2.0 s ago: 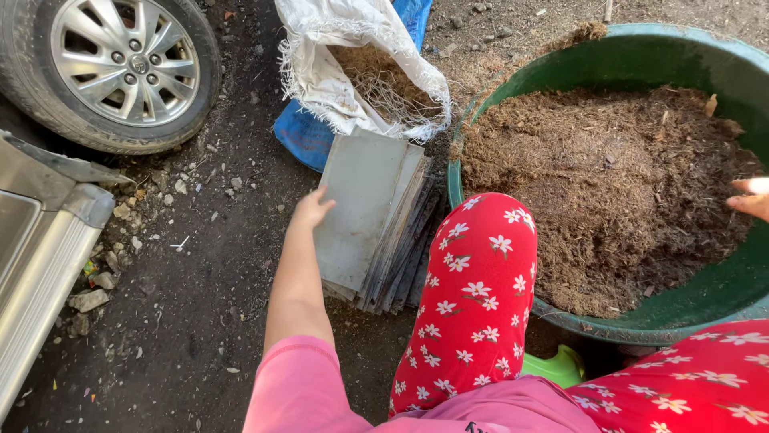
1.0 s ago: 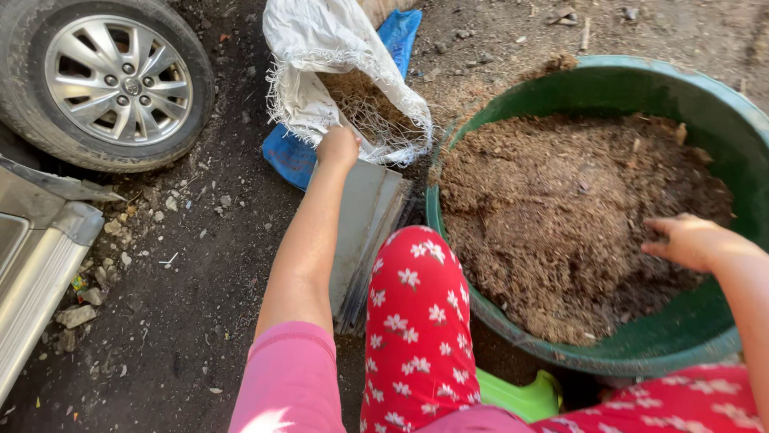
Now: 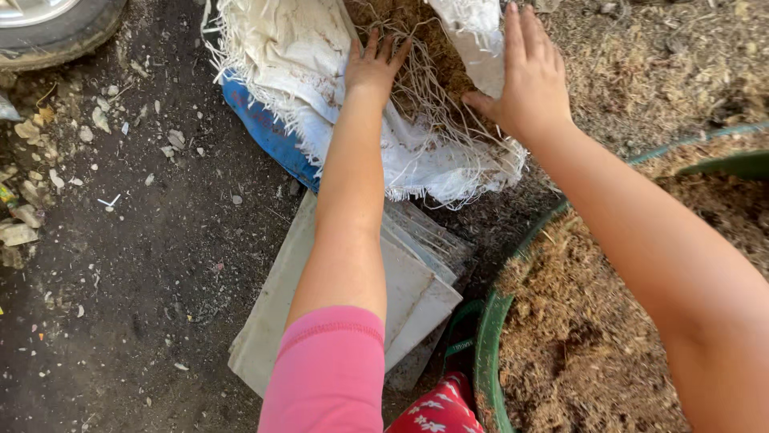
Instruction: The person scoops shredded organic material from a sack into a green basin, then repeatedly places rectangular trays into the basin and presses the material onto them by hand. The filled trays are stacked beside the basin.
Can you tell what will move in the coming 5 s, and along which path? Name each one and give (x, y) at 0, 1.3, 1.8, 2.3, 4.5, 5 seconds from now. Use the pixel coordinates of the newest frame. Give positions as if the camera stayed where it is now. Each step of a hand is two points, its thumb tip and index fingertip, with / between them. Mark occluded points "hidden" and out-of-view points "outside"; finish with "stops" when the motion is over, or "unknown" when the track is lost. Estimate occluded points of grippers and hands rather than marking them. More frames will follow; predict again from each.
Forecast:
white woven sack: (361, 78) (459, 78) (467, 113) (472, 138) outside outside
left hand: (387, 75)/(411, 38) (339, 65)/(332, 25) (413, 109)/(503, 76) unknown
right hand: (479, 89)/(514, 9) (643, 39)/(654, 30) (576, 129)/(599, 129) (504, 125)/(535, 60) unknown

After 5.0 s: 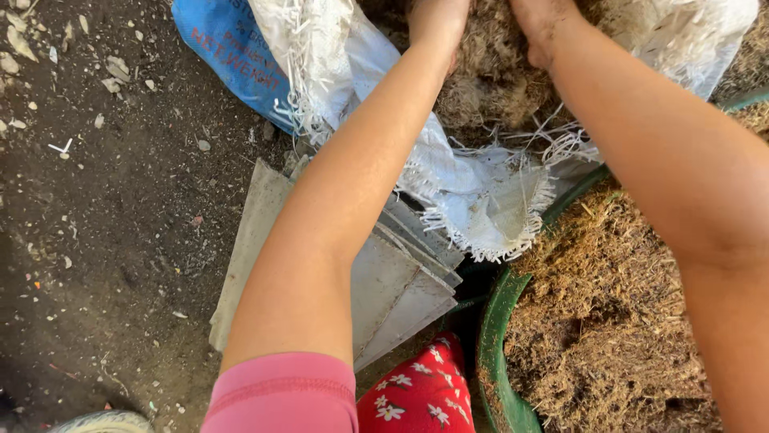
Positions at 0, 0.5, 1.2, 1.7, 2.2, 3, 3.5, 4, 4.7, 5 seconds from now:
clump of pale shredded fiber: (495, 66) (581, 91) outside (722, 409) outside stops
stained rectangular tray: hidden hidden outside outside outside outside outside outside (662, 236) (657, 241)
right hand: outside outside outside (749, 371)/outside outside outside unknown

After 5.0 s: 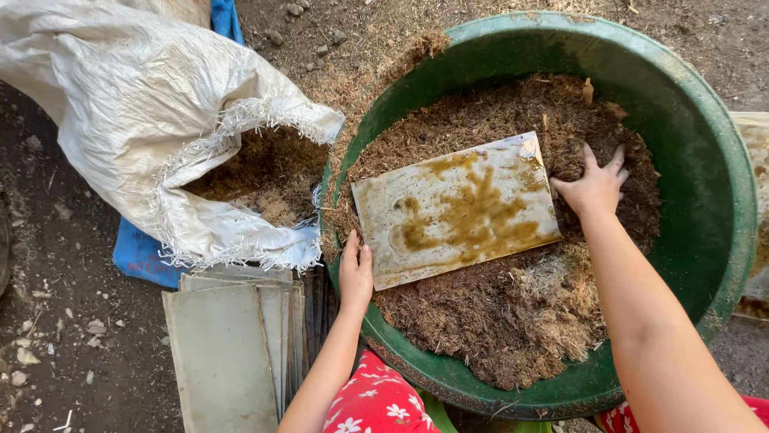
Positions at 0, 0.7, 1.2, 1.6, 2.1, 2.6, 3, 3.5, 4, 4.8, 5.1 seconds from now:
stained rectangular tray: (457, 210) (459, 202) (465, 203) (458, 203) (465, 201) (457, 209) (463, 210) (480, 201) stops
left hand: (368, 246)/(353, 231) (371, 231)/(370, 223) (387, 241)/(370, 231) (388, 237)/(374, 229) (384, 241)/(370, 231) (384, 245)/(370, 236) (384, 241)/(372, 233) (388, 236)/(378, 228) (393, 229)/(383, 221) (393, 238)/(395, 232) (397, 246)/(395, 241)
right hand: (550, 185)/(586, 147) (443, 230)/(444, 196) (435, 239)/(442, 205) (525, 181)/(567, 163) (390, 221)/(396, 177) (515, 144)/(556, 126) (470, 186)/(474, 150) (586, 220)/(619, 208) (578, 203)/(588, 184) (390, 221)/(374, 200) (449, 234)/(431, 225)

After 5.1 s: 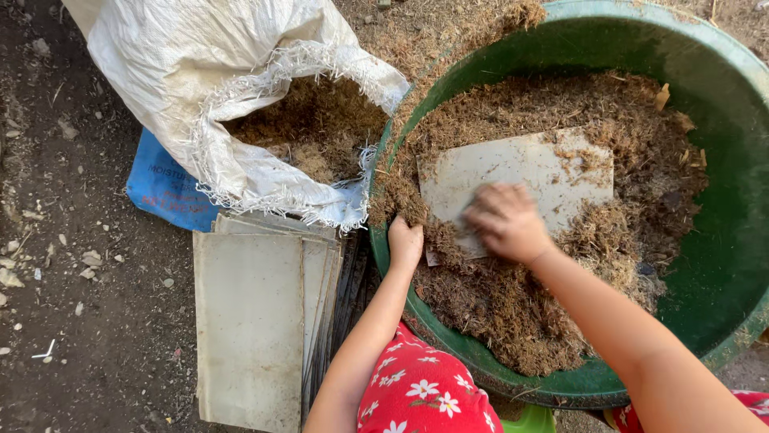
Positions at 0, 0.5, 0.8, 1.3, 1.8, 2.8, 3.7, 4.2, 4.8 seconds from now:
stained rectangular tray: (517, 190) (519, 190) (511, 189) (504, 188) (498, 189) (506, 183) (488, 193) (511, 160) (479, 181)
left hand: (422, 223)/(420, 217) (432, 260)/(411, 226) (428, 263)/(412, 228) (421, 262)/(406, 228) (412, 261)/(395, 227) (383, 232)/(406, 237) (413, 221)/(390, 202) (436, 154)/(430, 143) (379, 193)/(381, 163)
right hand: (482, 218)/(467, 206) (420, 174)/(416, 152) (454, 233)/(441, 213) (426, 193)/(420, 164) (566, 198)/(594, 182) (408, 213)/(413, 184) (507, 147)/(514, 119) (593, 199)/(611, 183) (559, 225)/(593, 178)

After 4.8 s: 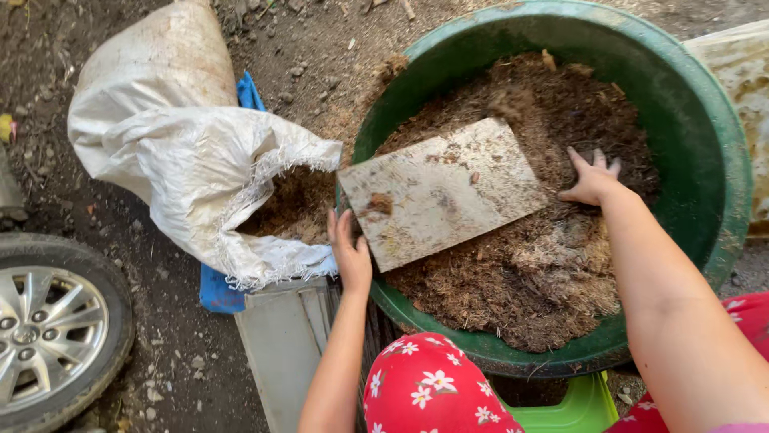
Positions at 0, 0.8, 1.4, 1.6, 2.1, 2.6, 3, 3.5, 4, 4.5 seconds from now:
stained rectangular tray: (442, 192) (467, 189) (470, 201) (474, 197) (472, 189) (471, 202) (476, 188) (472, 189) (480, 181) (495, 177)
left hand: (365, 236)/(353, 213) (412, 237)/(405, 225) (421, 255)/(404, 247) (425, 257)/(407, 250) (417, 250)/(406, 238) (421, 259)/(410, 248) (422, 249)/(415, 239) (418, 255)/(411, 240) (428, 256)/(426, 247) (441, 258)/(437, 252)
right hand: (551, 198)/(564, 142) (535, 177)/(534, 152) (475, 200)/(478, 177) (534, 159)/(552, 137) (404, 244)/(399, 219) (517, 125)/(534, 98) (512, 209)/(519, 188) (535, 164)/(551, 136) (579, 166)/(588, 138) (447, 255)/(430, 245)

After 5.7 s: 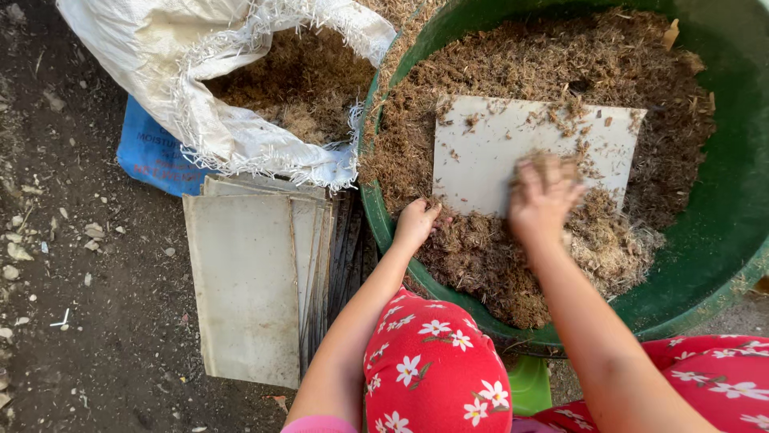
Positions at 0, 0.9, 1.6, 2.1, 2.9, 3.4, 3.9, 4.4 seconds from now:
stained rectangular tray: (532, 159) (517, 161) (528, 155) (519, 147) (512, 140) (532, 91) (470, 60) (208, 134)
left hand: (439, 206)/(437, 210) (438, 207)/(435, 210) (437, 198)/(437, 196) (392, 176)/(422, 187) (448, 123)/(436, 121) (445, 68)/(442, 45) (368, 64)/(379, 31) (143, 234)/(136, 223)
right hand: (521, 186)/(520, 162) (600, 118)/(619, 95) (478, 104)/(513, 71) (459, 209)/(466, 174) (666, 116)/(674, 80) (707, 75)/(716, 43) (681, 69)/(699, 34) (686, 76)/(694, 40)

